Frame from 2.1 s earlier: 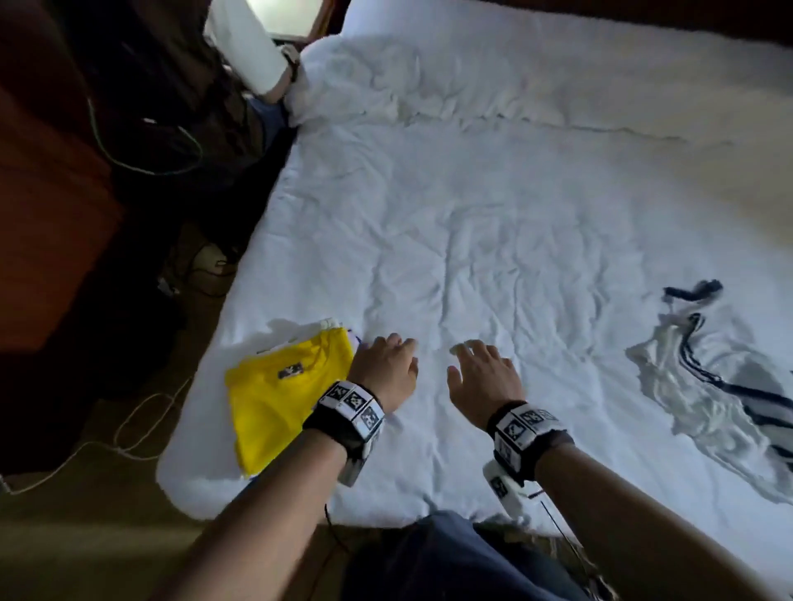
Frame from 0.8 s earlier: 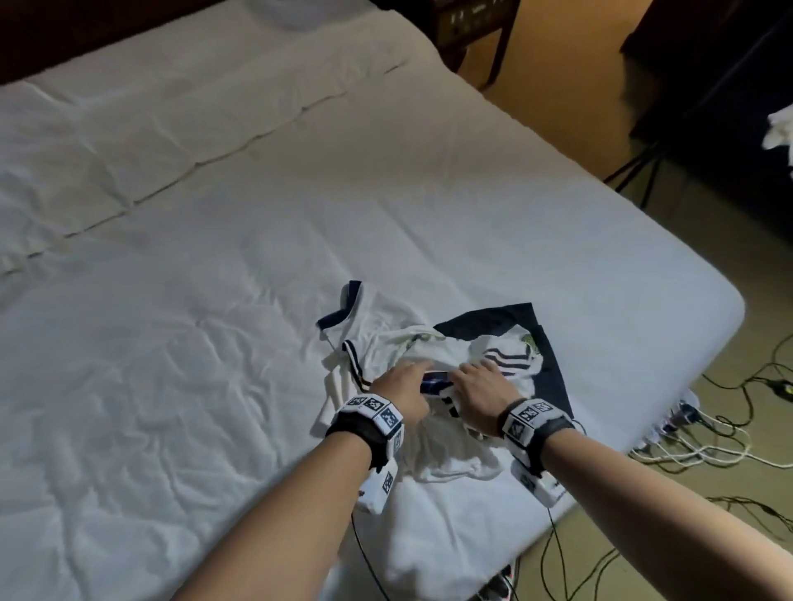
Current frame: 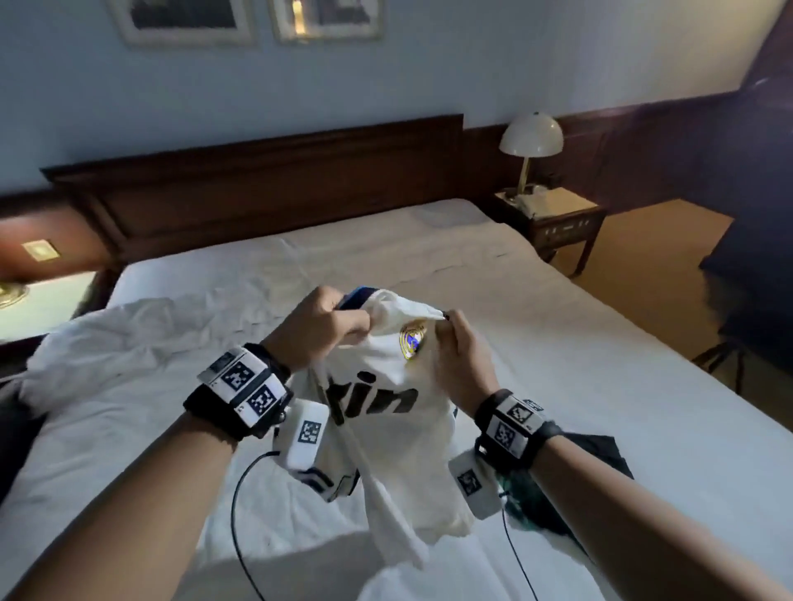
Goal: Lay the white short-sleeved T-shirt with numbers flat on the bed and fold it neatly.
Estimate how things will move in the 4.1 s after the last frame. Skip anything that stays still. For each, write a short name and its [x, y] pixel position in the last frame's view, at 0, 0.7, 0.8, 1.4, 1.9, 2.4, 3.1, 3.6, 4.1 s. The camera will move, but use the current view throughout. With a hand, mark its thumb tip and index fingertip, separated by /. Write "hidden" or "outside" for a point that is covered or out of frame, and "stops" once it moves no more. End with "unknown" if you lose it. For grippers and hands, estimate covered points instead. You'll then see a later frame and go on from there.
white number 14 soccer jersey: [390, 415] [157, 470] [135, 473] [166, 511] [130, 497] [111, 516] [129, 529] outside [159, 600]
left hand: [371, 327]/[352, 335] [144, 272]/[141, 284] [152, 301]/[160, 271] [176, 300]/[211, 295] [95, 338]/[91, 364] [132, 365]/[155, 362] [108, 415]/[131, 399] [243, 463]/[227, 449] [199, 431]/[202, 438]
right hand: [437, 323]/[441, 344] [300, 323]/[296, 322] [287, 314]/[268, 309] [271, 393]/[296, 405] [290, 378]/[289, 396] [215, 377]/[233, 362] [264, 405]/[288, 423] [233, 403]/[235, 432] [270, 425]/[255, 425]

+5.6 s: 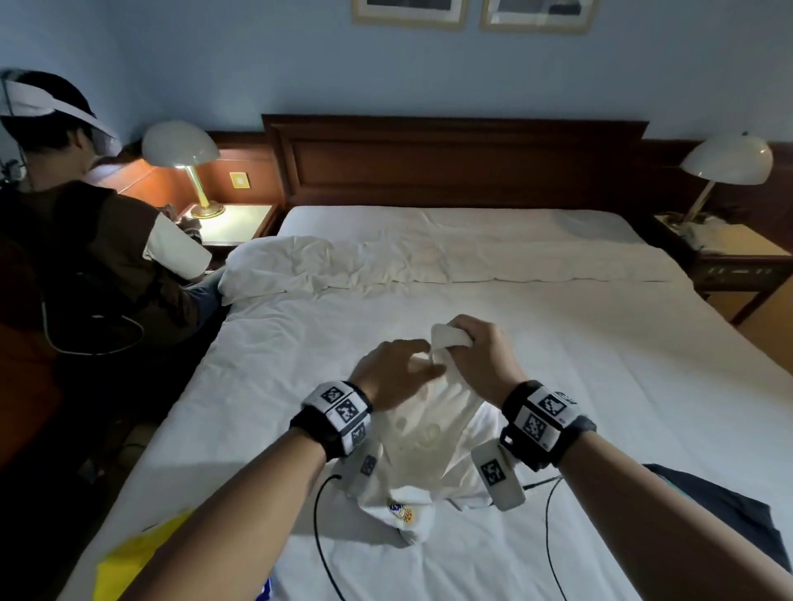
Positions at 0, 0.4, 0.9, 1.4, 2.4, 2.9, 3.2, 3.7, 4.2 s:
white number 14 soccer jersey: [424, 444] [413, 424] [428, 442] [448, 389] [458, 355] [434, 460] [435, 467] [437, 473] [439, 478]
left hand: [445, 372]/[432, 358] [377, 324]/[374, 337] [330, 413]/[328, 410] [347, 322]/[358, 328] [320, 364]/[334, 376] outside outside [333, 581]/[331, 595] [310, 580]/[312, 589]
right hand: [449, 346]/[443, 346] [483, 388]/[477, 386] [543, 372]/[539, 381] [566, 283]/[557, 286] [580, 322]/[568, 329] [561, 537]/[552, 536] outside/[585, 596] [560, 577]/[566, 598] [582, 568]/[586, 580]

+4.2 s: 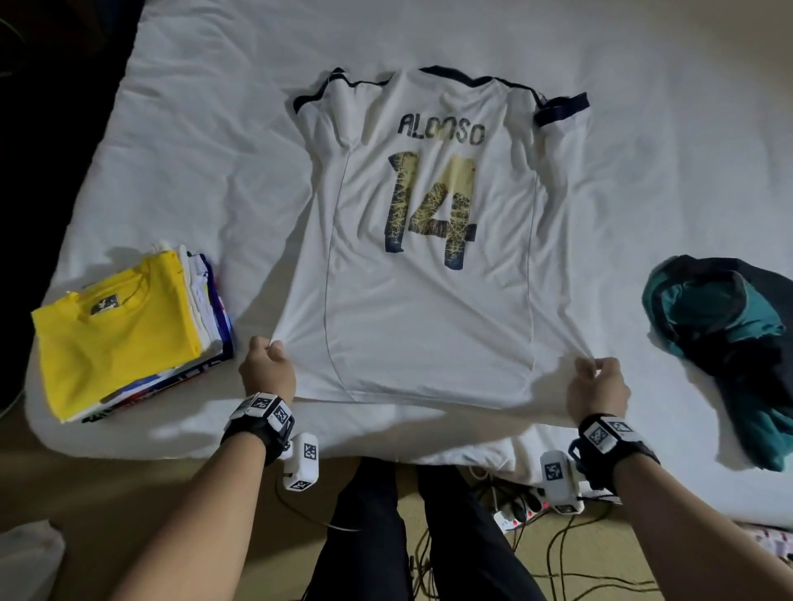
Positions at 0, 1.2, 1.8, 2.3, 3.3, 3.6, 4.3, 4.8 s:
white number 14 soccer jersey: [431, 254] [431, 266] [433, 263] [431, 262] [432, 275] [435, 270] [430, 264] [429, 258]
left hand: [270, 345]/[274, 353] [276, 355]/[264, 358] [322, 340]/[300, 313] [365, 301]/[349, 269] [402, 209]/[386, 179] [430, 179]/[428, 145] [427, 133]/[422, 103] [446, 130]/[437, 96]
right hand: [589, 362]/[590, 372] [567, 381]/[587, 379] [501, 354]/[531, 335] [468, 316]/[483, 288] [466, 216]/[480, 188] [447, 180]/[456, 155] [463, 136]/[473, 110] [534, 152]/[540, 121]

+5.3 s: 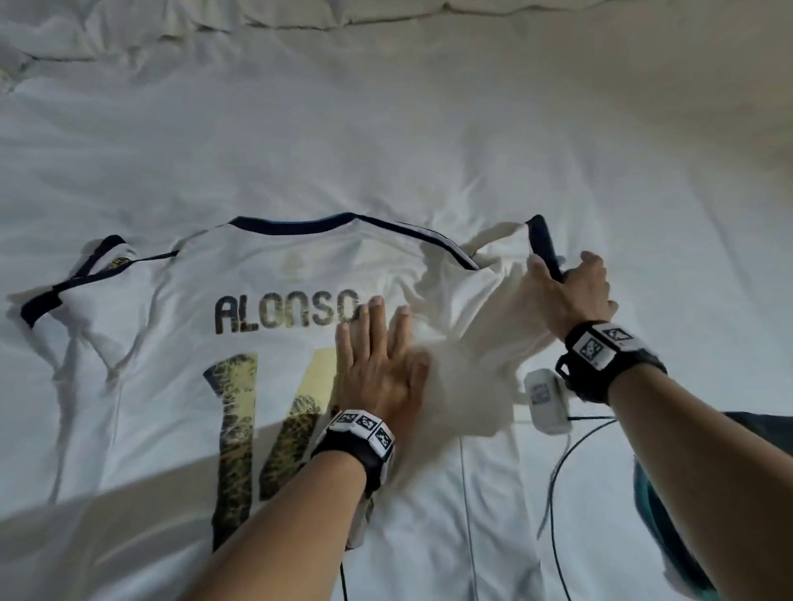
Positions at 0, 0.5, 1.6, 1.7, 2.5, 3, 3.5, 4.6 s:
white number 14 soccer jersey: [285, 483] [286, 481] [328, 482] [335, 487] [344, 500] [347, 505] [308, 504] [275, 514]
left hand: [421, 353]/[398, 310] [419, 355]/[395, 310] [459, 240]/[445, 215] [424, 276]/[413, 239] [394, 316]/[381, 275] [393, 315]/[381, 274] [458, 350]/[442, 354] [349, 426]/[360, 423]
right hand: [534, 259]/[568, 264] [602, 305]/[595, 315] [622, 293]/[635, 303] [598, 284]/[629, 274] [523, 322]/[554, 280] [524, 341]/[547, 295] [529, 304]/[538, 277] [382, 257]/[386, 267]

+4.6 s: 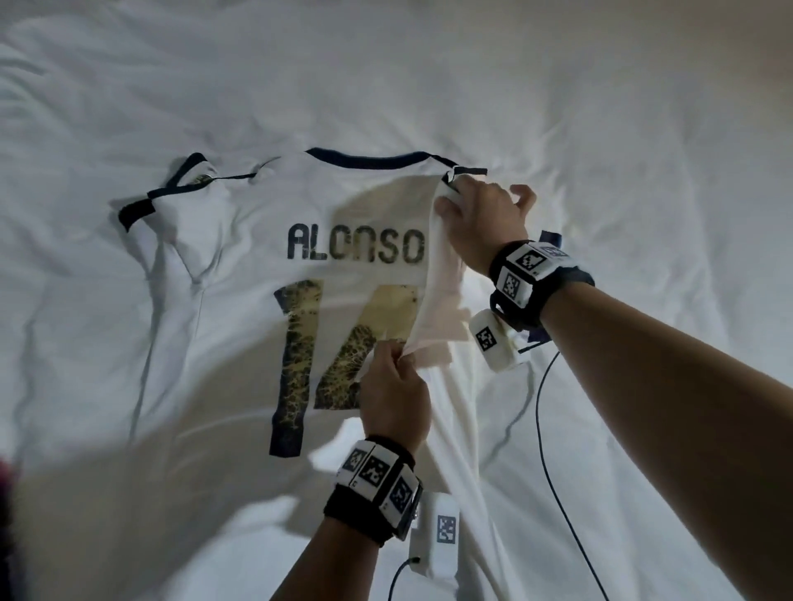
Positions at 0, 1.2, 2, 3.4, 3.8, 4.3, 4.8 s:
white number 14 soccer jersey: [335, 415] [313, 443] [299, 461] [287, 483] [293, 460] [302, 437] [294, 439]
left hand: [402, 356]/[413, 354] outside/[363, 550] outside outside [363, 477]/[364, 463] [337, 450]/[333, 457] [349, 381]/[337, 361]
right hand: [454, 197]/[456, 208] outside outside outside [444, 500]/[447, 512] [446, 512]/[457, 496] [411, 510]/[420, 453]

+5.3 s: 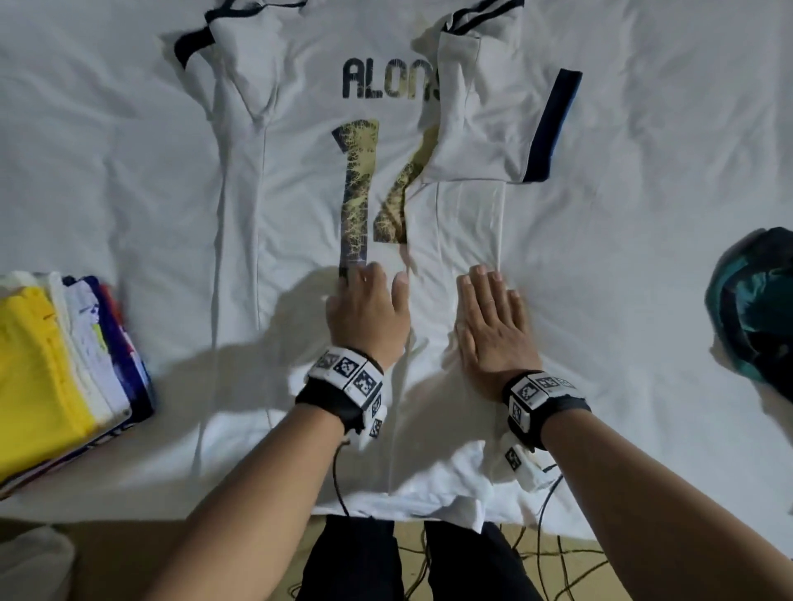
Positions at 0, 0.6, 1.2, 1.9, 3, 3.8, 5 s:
white number 14 soccer jersey: [365, 254] [361, 273] [362, 265] [367, 260] [372, 250] [367, 248] [359, 236]
left hand: [401, 276]/[382, 283] [419, 390]/[417, 348] [420, 352]/[409, 303] [450, 217]/[454, 194] [400, 174]/[384, 144] [393, 195]/[382, 152] [433, 178]/[408, 131]
right hand: [466, 325]/[470, 278] [456, 362]/[467, 311] [472, 353]/[480, 298] [521, 156]/[529, 137] [496, 160]/[493, 185] [495, 192]/[503, 201] [452, 93]/[474, 44]

